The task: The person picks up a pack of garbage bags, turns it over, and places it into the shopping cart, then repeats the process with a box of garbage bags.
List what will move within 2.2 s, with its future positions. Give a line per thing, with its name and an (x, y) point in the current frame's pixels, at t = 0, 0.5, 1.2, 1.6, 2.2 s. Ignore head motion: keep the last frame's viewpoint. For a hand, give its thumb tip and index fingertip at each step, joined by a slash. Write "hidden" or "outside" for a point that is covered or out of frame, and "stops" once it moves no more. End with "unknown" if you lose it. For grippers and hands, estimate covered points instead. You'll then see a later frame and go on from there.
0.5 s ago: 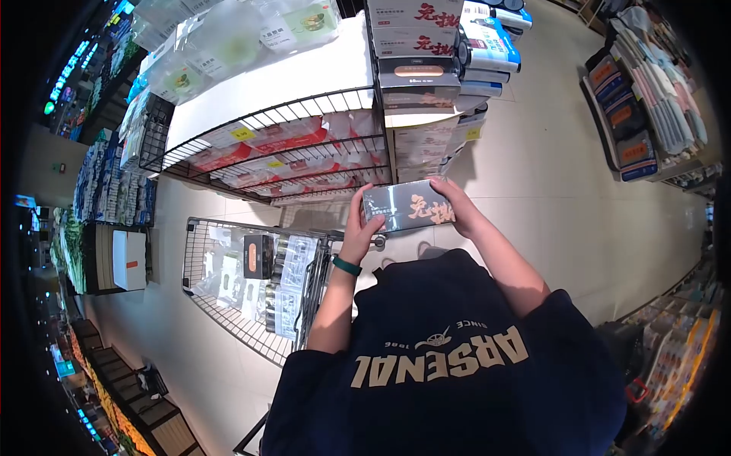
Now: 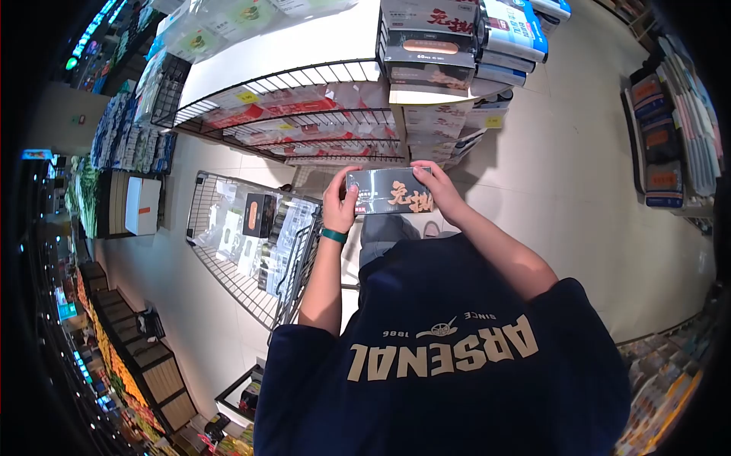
black garbage bag box with orange lettering: (391, 192) (389, 184) (424, 146) (407, 128) (422, 154)
left hand: (356, 187)/(357, 169) (354, 180)/(354, 164) (375, 152)/(374, 130) (369, 144)/(368, 129) (387, 162)/(374, 144)
right hand: (416, 170)/(410, 167) (414, 159)/(409, 160) (447, 123)/(449, 109) (437, 88)/(428, 88) (440, 163)/(441, 116)

